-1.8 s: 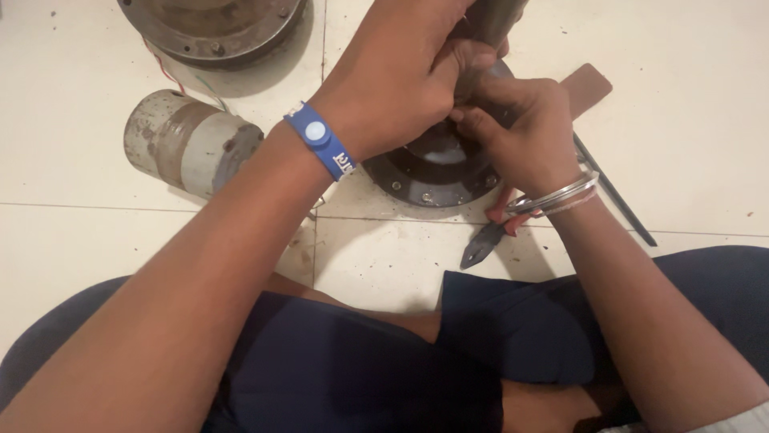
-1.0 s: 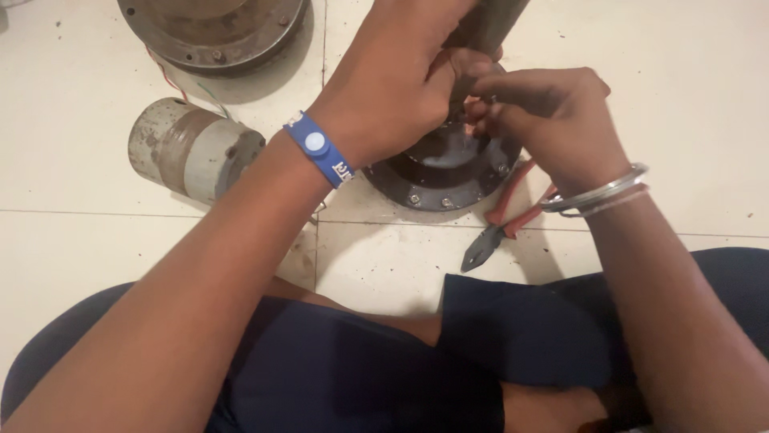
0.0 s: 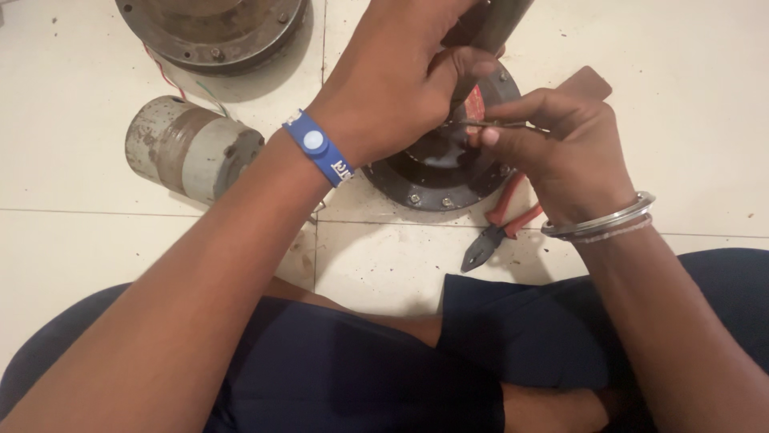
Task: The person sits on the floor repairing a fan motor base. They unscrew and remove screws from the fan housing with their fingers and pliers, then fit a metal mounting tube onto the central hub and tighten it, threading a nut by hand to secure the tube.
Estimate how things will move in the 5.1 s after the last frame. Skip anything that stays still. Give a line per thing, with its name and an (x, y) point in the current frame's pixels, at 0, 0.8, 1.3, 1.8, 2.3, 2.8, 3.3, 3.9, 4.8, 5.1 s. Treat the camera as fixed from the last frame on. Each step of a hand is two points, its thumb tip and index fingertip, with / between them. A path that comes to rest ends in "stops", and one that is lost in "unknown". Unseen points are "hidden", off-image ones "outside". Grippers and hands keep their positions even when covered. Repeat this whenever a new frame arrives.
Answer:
dark metal mounting tube: (493, 30) (496, 30) (502, 31) (510, 27) (515, 26) (522, 29) (524, 27) (515, 27) stops
silver bolt: (485, 124) (467, 120) (436, 169) (379, 253) stops
silver bolt: hidden hidden hidden hidden hidden hidden hidden (475, 142) (467, 112) (470, 113)
left hand: (484, 62)/(484, 9) (482, 56)/(496, 14) (490, 64)/(489, 22) (501, 62)/(497, 16) (501, 66)/(499, 23) (510, 66)/(512, 13) (508, 66)/(504, 23) (495, 63)/(504, 9) (501, 58)/(507, 18) (486, 54)/(511, 16)
right hand: (491, 134)/(486, 121) (466, 142)/(477, 131) (441, 189)/(450, 181) (403, 250)/(392, 234) (390, 244)/(378, 232) (317, 213)/(313, 200) (332, 239)/(318, 223) (463, 152)/(474, 144) (462, 124)/(468, 122) (462, 120)/(489, 92)

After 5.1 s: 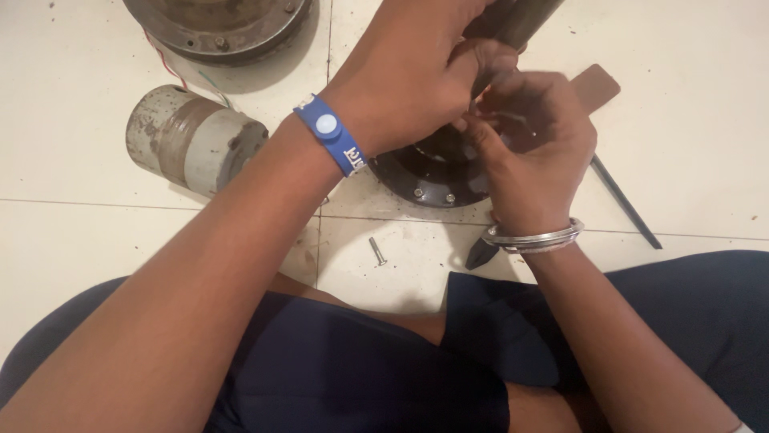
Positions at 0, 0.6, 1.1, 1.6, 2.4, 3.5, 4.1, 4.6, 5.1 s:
dark metal mounting tube: (517, 23) (518, 24) (515, 23) (513, 23) (518, 23) (506, 38) (505, 43) (509, 43) (492, 41)
black round fan motor housing with red label: (447, 131) (447, 131) (447, 131) (447, 131) (447, 131) (442, 125) (444, 120) (443, 117) (446, 114)
silver bolt: (471, 111) hidden hidden hidden hidden hidden hidden (449, 94) (454, 81)
left hand: (490, 51)/(515, 13) (501, 54)/(505, 25) (498, 49)/(492, 31) (501, 48)/(501, 18) (506, 48)/(500, 24) (482, 73)/(489, 22) (468, 95)/(453, 77) (453, 79)/(440, 74) (451, 73)/(448, 67)
right hand: (463, 117)/(491, 90) (463, 120)/(477, 66) (465, 114)/(467, 74) (469, 114)/(477, 58) (473, 114)/(475, 65) (461, 103)/(470, 69) (466, 98)/(481, 59) (462, 104)/(474, 80) (468, 96)/(474, 69)

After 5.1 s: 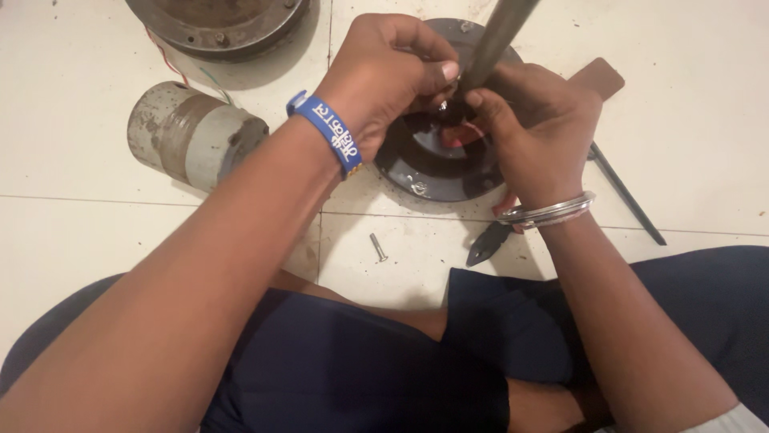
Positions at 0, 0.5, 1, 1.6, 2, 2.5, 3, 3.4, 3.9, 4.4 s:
dark metal mounting tube: (496, 36) (483, 38) (481, 40) (474, 41) stops
silver bolt: (458, 77) (444, 72) hidden hidden hidden hidden hidden hidden (443, 64) hidden
left hand: (454, 69)/(451, 62) (431, 58)/(431, 48) (439, 66)/(444, 56) (435, 53)/(441, 53) (437, 54)/(443, 52) (438, 54)/(443, 53) (439, 55)/(445, 51) (441, 55)/(448, 48) (434, 64)/(450, 41) (449, 46)/(445, 60)
right hand: (471, 92)/(478, 65) (449, 95)/(463, 73) (440, 97)/(460, 74) (441, 95)/(461, 76) (439, 97)/(459, 77) (430, 95)/(453, 68) (433, 94)/(457, 70) (441, 98)/(455, 70) (440, 99)/(454, 78) (440, 96)/(452, 71)

